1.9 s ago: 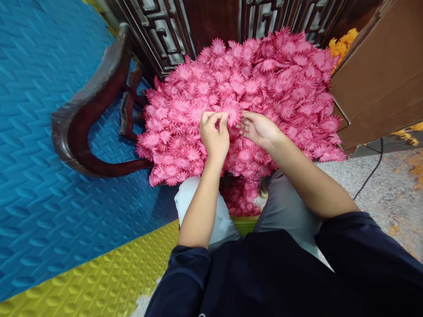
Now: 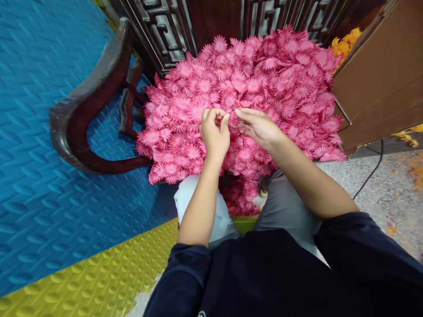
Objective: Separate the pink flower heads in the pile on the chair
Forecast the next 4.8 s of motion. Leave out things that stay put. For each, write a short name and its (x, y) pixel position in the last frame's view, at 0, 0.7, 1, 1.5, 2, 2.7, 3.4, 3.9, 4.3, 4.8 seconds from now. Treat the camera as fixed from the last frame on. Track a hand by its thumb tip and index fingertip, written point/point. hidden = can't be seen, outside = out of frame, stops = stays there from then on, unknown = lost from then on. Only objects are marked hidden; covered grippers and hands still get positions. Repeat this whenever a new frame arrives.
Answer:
stack of pink flower heads: (234, 117) (234, 117) (233, 118) (234, 117) (234, 117) (231, 109) (233, 119) stops
left hand: (227, 113)/(226, 119) (235, 115)/(228, 115) (231, 114)/(227, 114) (231, 116)/(225, 121) (232, 115)/(229, 118) (195, 106)/(195, 111) (230, 116)/(232, 116) (232, 115)/(232, 120) (231, 112)/(231, 118) (227, 109)/(224, 121)

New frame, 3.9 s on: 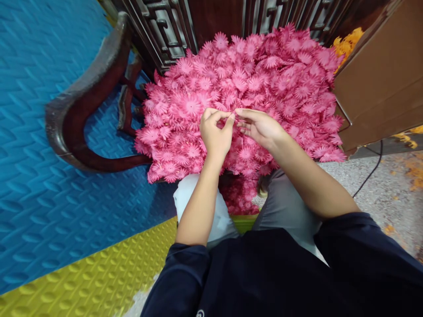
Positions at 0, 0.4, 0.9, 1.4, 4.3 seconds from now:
left hand: (233, 113)/(233, 118) (233, 111)/(232, 116) (228, 107)/(225, 120) (217, 105)/(218, 116) (228, 114)/(229, 119)
right hand: (236, 111)/(235, 111) (235, 110)/(235, 111) (239, 111)/(238, 111) (244, 104)/(246, 109) unknown

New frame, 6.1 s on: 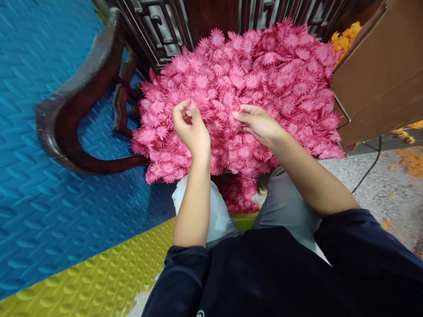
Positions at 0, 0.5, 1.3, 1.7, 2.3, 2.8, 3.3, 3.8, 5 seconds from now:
stack of pink flower heads: (233, 115) (235, 111) (230, 121) (237, 111) (235, 116) (229, 115) (233, 112) (234, 113) (229, 106)
left hand: (193, 102)/(190, 104) (224, 103)/(222, 108) (220, 110)/(222, 114) (200, 103)/(197, 106) (238, 115)/(234, 115) (228, 111)/(228, 116) (222, 105)/(222, 112) (216, 102)/(218, 114) (226, 104)/(224, 117)
right hand: (228, 111)/(239, 118) (230, 101)/(244, 119) (228, 112)/(232, 118) (234, 104)/(239, 114) (231, 100)/(242, 120) (227, 113)/(235, 118) (235, 98)/(236, 110) (233, 109)/(239, 111) (227, 111)/(233, 117)

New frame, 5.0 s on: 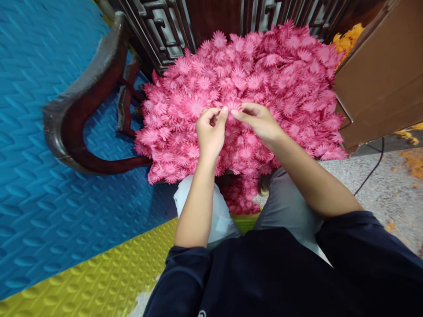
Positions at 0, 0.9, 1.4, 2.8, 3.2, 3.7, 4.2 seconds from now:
small clump of pink flower heads: hidden hidden hidden (247, 102) (238, 107) (241, 107) hidden
left hand: (228, 105)/(227, 118) (205, 107)/(199, 100) (209, 107)/(206, 103) (244, 112)/(234, 102) (244, 114)/(230, 103) (223, 108)/(204, 98) (218, 113)/(217, 109)
right hand: (229, 112)/(235, 118) (269, 116)/(270, 116) unknown

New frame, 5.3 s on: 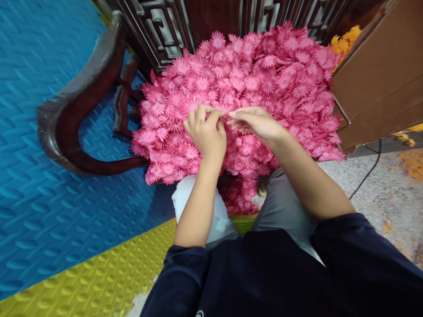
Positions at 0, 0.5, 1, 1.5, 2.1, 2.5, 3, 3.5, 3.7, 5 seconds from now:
left hand: (218, 121)/(224, 117) (220, 118)/(222, 114) (231, 110)/(231, 114) (226, 112)/(226, 118) (232, 110)/(229, 114) (229, 107)/(228, 119) (220, 116)/(223, 121) (221, 112)/(225, 115) (231, 110)/(230, 116) (229, 118)/(228, 117)

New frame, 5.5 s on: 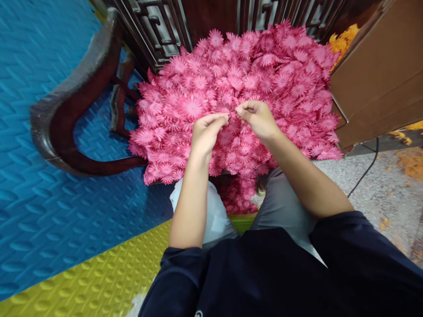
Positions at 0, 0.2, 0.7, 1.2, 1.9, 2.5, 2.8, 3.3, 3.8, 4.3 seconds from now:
dark pink flower head stack: (232, 116) (231, 118) (231, 118) (230, 116) (222, 119) (221, 116) (221, 116) (221, 114) (218, 110) (225, 106)
left hand: (227, 118)/(229, 116) (226, 117)/(228, 117) (227, 115)/(227, 116) (225, 113)/(226, 113) (215, 116)/(217, 124) (212, 103)/(212, 120) unknown
right hand: (233, 109)/(237, 114) (235, 111)/(236, 115) (230, 111)/(233, 114) (229, 105)/(233, 114) (223, 116)/(226, 119) (225, 113)/(229, 116) (226, 114)/(230, 116) (231, 120)/(230, 116) (218, 114)/(220, 111) (228, 113)/(230, 117)

